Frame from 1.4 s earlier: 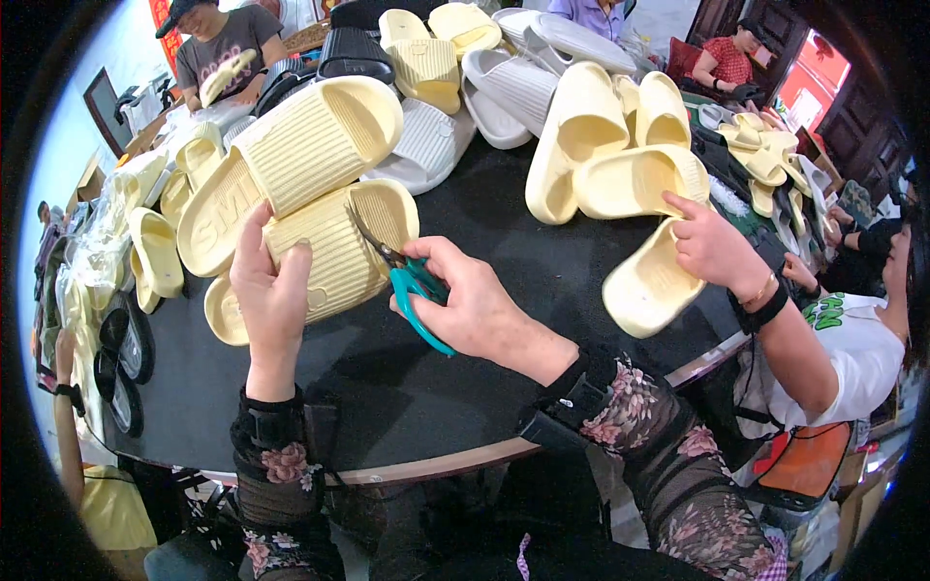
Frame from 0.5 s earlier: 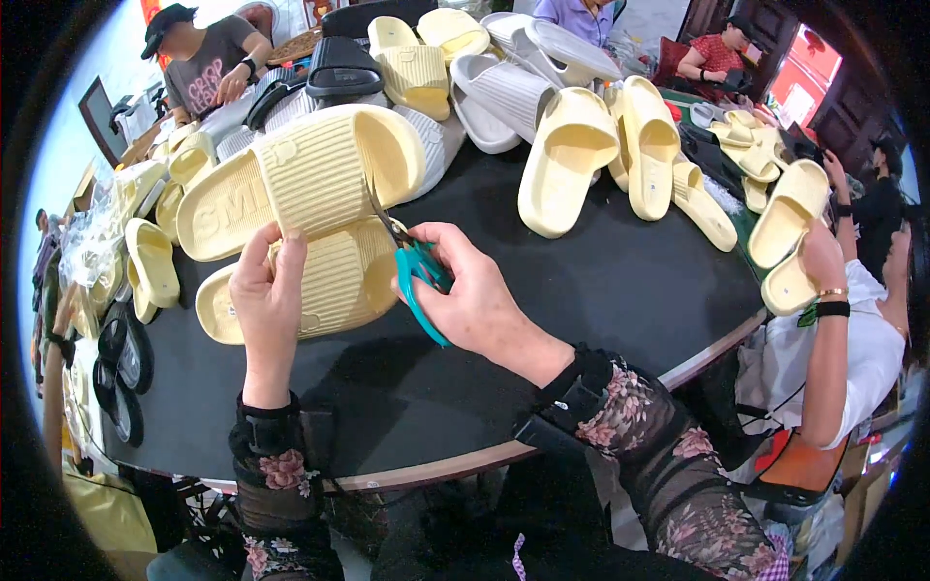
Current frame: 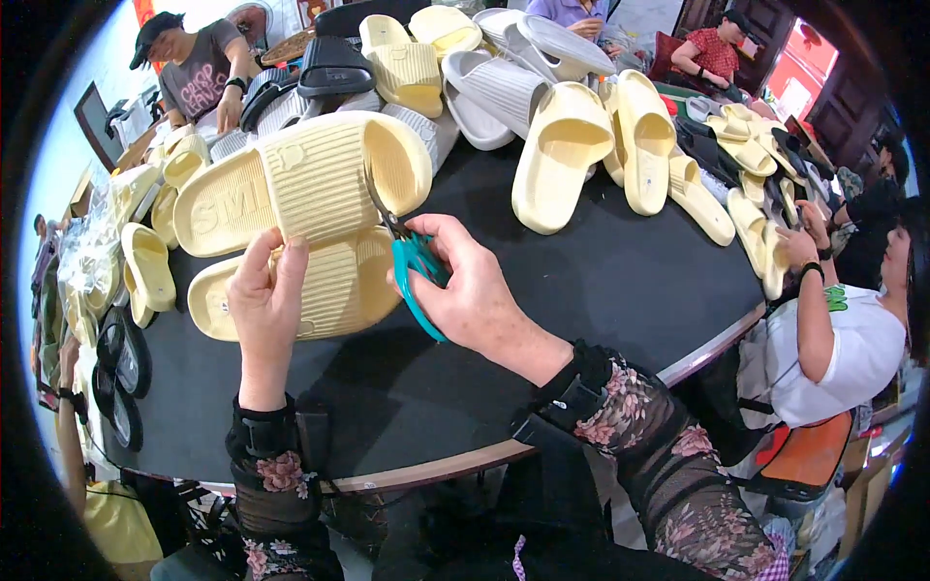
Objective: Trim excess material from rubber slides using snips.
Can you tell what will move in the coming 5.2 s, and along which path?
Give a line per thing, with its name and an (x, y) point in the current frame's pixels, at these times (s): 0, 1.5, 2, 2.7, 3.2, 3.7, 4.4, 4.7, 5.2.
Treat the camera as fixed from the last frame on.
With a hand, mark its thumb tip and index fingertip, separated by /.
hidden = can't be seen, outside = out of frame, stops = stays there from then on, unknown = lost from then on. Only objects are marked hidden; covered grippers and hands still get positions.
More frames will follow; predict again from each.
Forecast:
teal-handled snips: (410, 257) (423, 240) (423, 237) (414, 248) (408, 257) (411, 254) (405, 257) (394, 266) (386, 265)
pair of yellow slides: (299, 227) (312, 225) (311, 225) (306, 226) (301, 231) (304, 234) (314, 247) (340, 264) (345, 254)
left hand: (294, 241)/(292, 231) (307, 255)/(303, 240) (305, 251)/(301, 238) (300, 246)/(296, 233) (291, 240)/(287, 224) (299, 241)/(293, 222) (324, 258)/(312, 224) (320, 261)/(319, 241) (316, 260)/(317, 235)
right hand: (398, 272)/(411, 234) (406, 249)/(424, 215) (407, 246)/(423, 214) (397, 262)/(414, 230) (396, 269)/(408, 234) (400, 263)/(410, 234) (391, 273)/(401, 234) (386, 278)/(391, 235) (382, 273)/(388, 229)

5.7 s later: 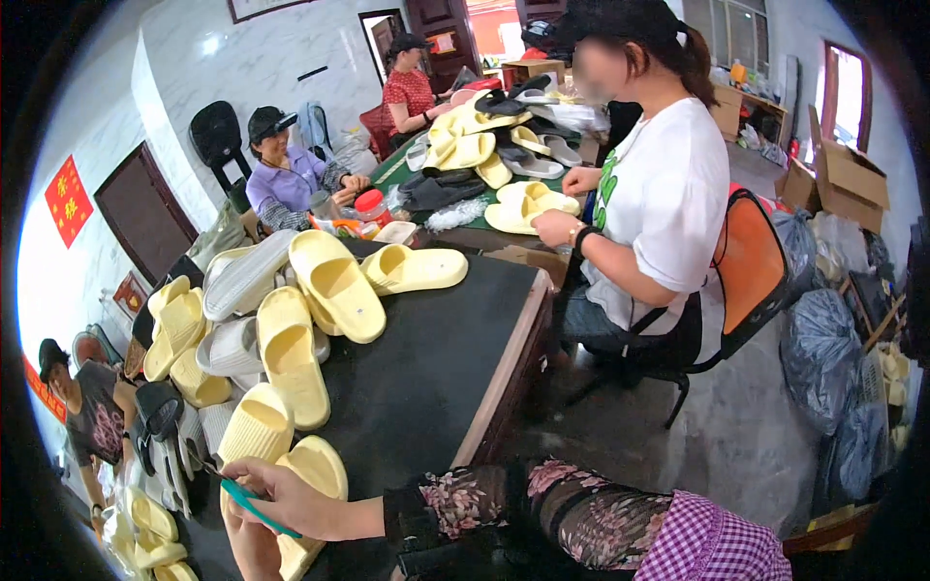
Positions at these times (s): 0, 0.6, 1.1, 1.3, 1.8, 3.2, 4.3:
teal-handled snips: (238, 492) (308, 411) (253, 505) (260, 532) (272, 523) (259, 506) (288, 528)
pair of yellow slides: (279, 476) (346, 344) (342, 370) stops
pair of black slides: hidden hidden hidden hidden outside (240, 559) (171, 568)
left hand: (241, 500)/(244, 476) (322, 398)/(325, 372) (218, 557)/(206, 549) outside outside (255, 545)/(265, 535) (199, 550)/(187, 540)
right hand: (232, 500)/(221, 475) (304, 416)/(286, 391) (250, 519)/(235, 488) (265, 551)/(244, 522) (277, 539)/(259, 516) (258, 520)/(248, 497) (292, 541)/(277, 520)

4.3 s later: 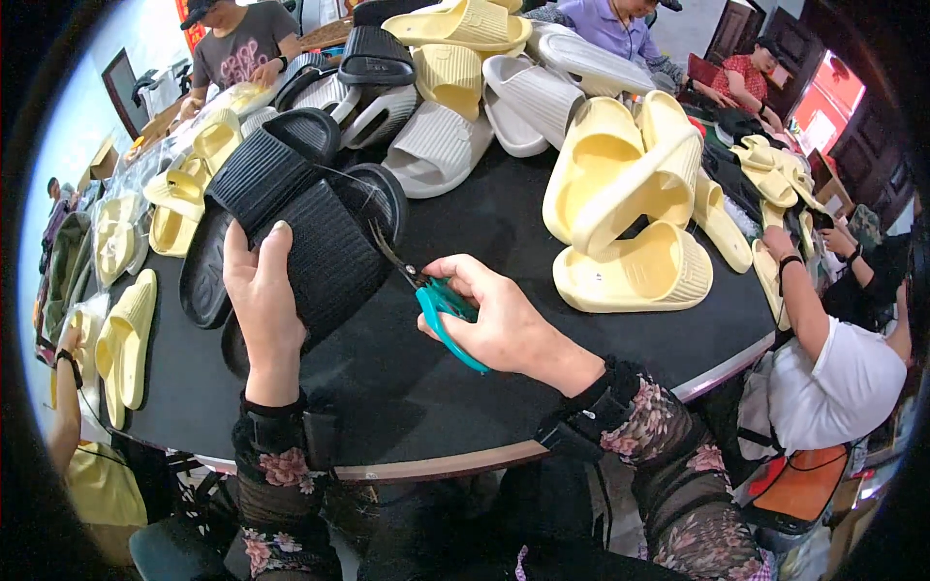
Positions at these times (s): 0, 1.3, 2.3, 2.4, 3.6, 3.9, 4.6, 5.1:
teal-handled snips: (434, 298) (435, 295) (438, 287) (439, 285) (447, 271) (449, 268) (469, 246) (469, 248)
pair of black slides: (291, 240) (311, 230) (313, 219) (314, 219) (336, 221) (338, 223) (354, 224) (355, 224)
left hand: (277, 221)/(269, 195) (311, 242)/(297, 199) (324, 249)/(310, 204) (325, 251)/(311, 203) (333, 241)/(339, 221) (333, 244)/(340, 220) (354, 254)/(360, 237) (356, 256)/(359, 235)
right hand: (427, 316)/(428, 276) (428, 312)/(433, 274) (426, 307)/(437, 267) (426, 306)/(437, 267) (436, 291)/(451, 249) (436, 287)/(449, 248) (448, 267)/(471, 226) (451, 267)/(469, 225)

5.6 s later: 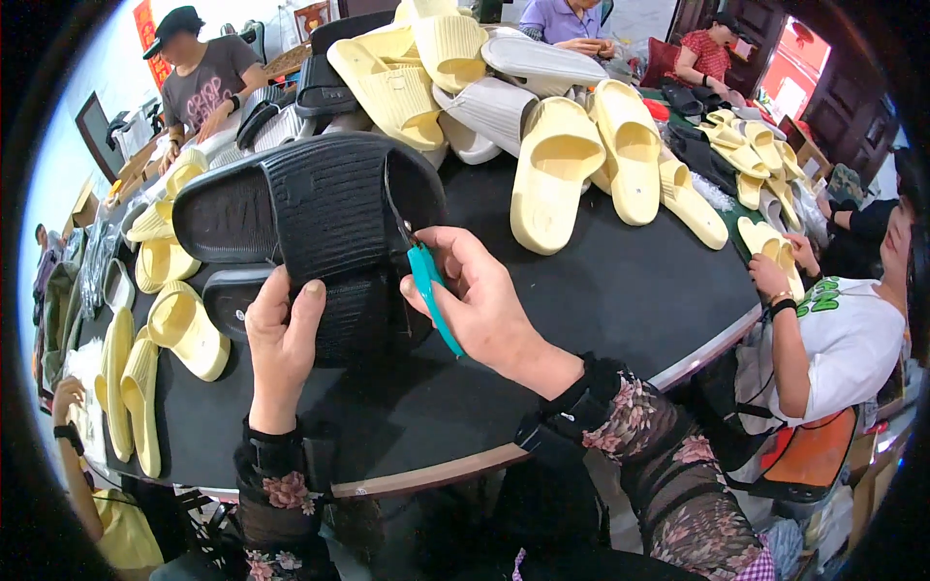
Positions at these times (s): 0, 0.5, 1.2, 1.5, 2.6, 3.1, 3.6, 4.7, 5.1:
teal-handled snips: (421, 264) (424, 263) (422, 262) (425, 261) (554, 223) (475, 248) (448, 277) (435, 271) (432, 274)
pair of black slides: (312, 251) (313, 251) (311, 251) (312, 250) (562, 180) (539, 208) stops
pair of yellow slides: (164, 366) (164, 366) (164, 366) (164, 366) (164, 366) (164, 366) (168, 356) (340, 323) (340, 319)
left hand: (313, 286)/(317, 269) (315, 281)/(319, 263) (315, 285)/(320, 271) (315, 283)/(320, 264) (551, 151)/(547, 155) (215, 271)/(199, 257) (160, 331)/(132, 333) (272, 303)/(282, 279) (308, 311)/(301, 291)
right hand: (403, 285)/(416, 244) (408, 280)/(417, 246) (410, 281)/(420, 242) (410, 279)/(420, 239) (523, 239)/(566, 169) (461, 272)/(477, 207) (431, 296)/(436, 238) (417, 289)/(428, 236) (415, 290)/(423, 237)

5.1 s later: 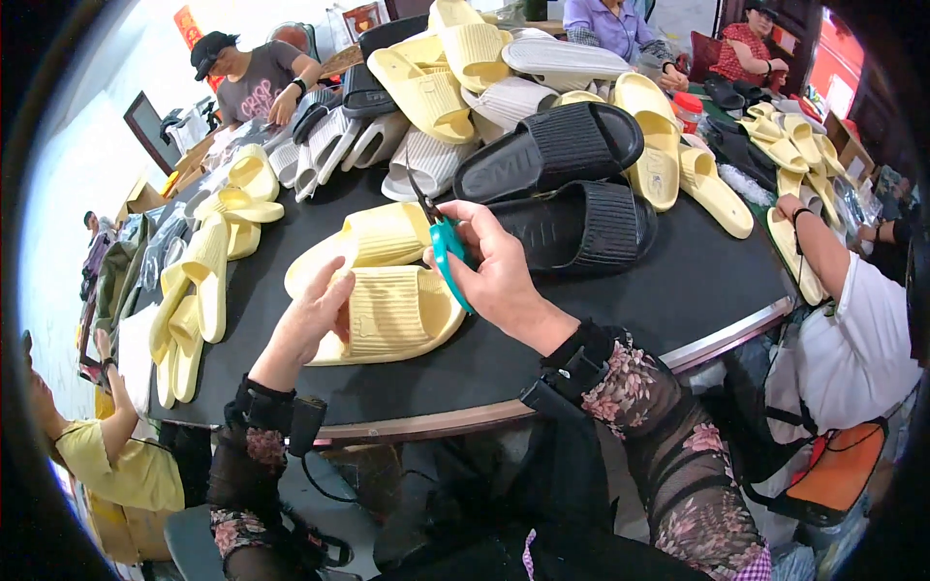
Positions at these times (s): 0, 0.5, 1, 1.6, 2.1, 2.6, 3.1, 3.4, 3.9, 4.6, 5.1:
teal-handled snips: (445, 243) (447, 240) (440, 261) (436, 276) (436, 281) (435, 283) (434, 277) (437, 274) (439, 273) (444, 262) (441, 259)
pair of yellow slides: (375, 285) (378, 252) (345, 235) (330, 219) (329, 223) (330, 226) (338, 225) (342, 225) stops
left hand: (348, 277)/(345, 263) (372, 246)/(372, 229) (321, 242)/(312, 216) (304, 248)/(291, 217) (301, 248)/(291, 216) (310, 251)/(295, 214) (324, 257)/(308, 216) (328, 259)/(312, 217) (334, 263)/(320, 217) (336, 261)/(327, 220) (333, 245)/(332, 228)
right hand: (429, 255)/(439, 212) (439, 252)/(444, 212) (424, 279)/(431, 238) (431, 293)/(432, 255) (436, 296)/(431, 262) (439, 295)/(434, 263) (428, 292)/(434, 258) (430, 288)/(435, 256) (431, 286)/(435, 253) (436, 278)/(443, 238) (432, 274)/(441, 235)

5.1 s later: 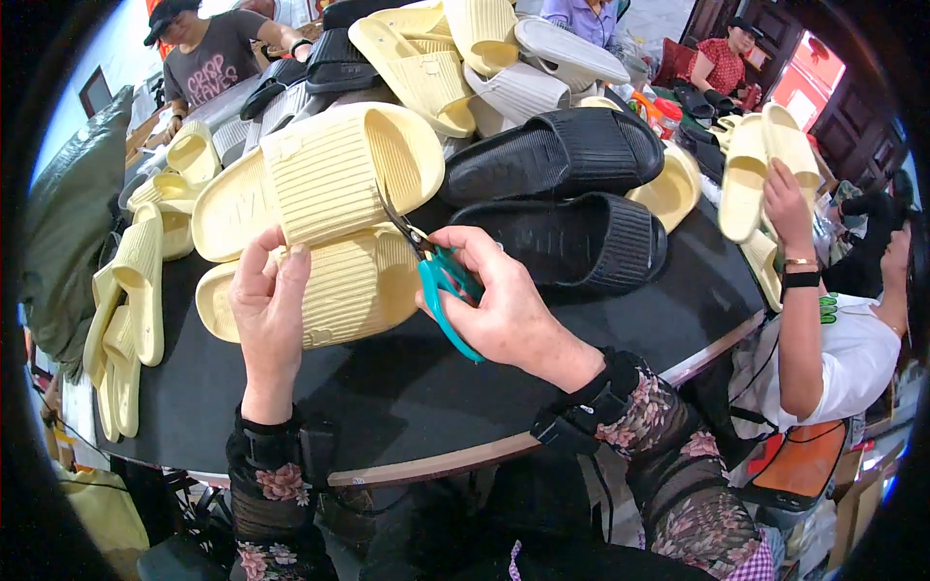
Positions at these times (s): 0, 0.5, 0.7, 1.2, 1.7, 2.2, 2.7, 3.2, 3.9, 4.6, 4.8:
teal-handled snips: (437, 273) (436, 270) (441, 266) (449, 255) (457, 248) (453, 246) (460, 248) (473, 247) (614, 319) (619, 309) (607, 312)
pair of yellow slides: (315, 227) (317, 230) (321, 228) (323, 230) (325, 230) (322, 229) (324, 242) (331, 270) (487, 155) (503, 157) (509, 159)
left hand: (297, 252)/(295, 228) (301, 255)/(300, 232) (303, 255)/(302, 232) (312, 266)/(311, 242) (314, 270)/(313, 247) (313, 274)/(313, 250) (307, 259)/(297, 229) (355, 252)/(325, 225) (465, 133)/(463, 114) (446, 199)/(417, 135) (447, 255)/(442, 155)
right hand: (427, 293)/(436, 242) (428, 286)/(435, 242) (427, 284)/(437, 237) (432, 274)/(451, 226) (436, 266)/(456, 221) (436, 264)/(452, 221) (444, 260)/(453, 212) (457, 259)/(463, 213) (603, 338)/(617, 272) (617, 326)/(608, 276) (601, 333)/(595, 283)

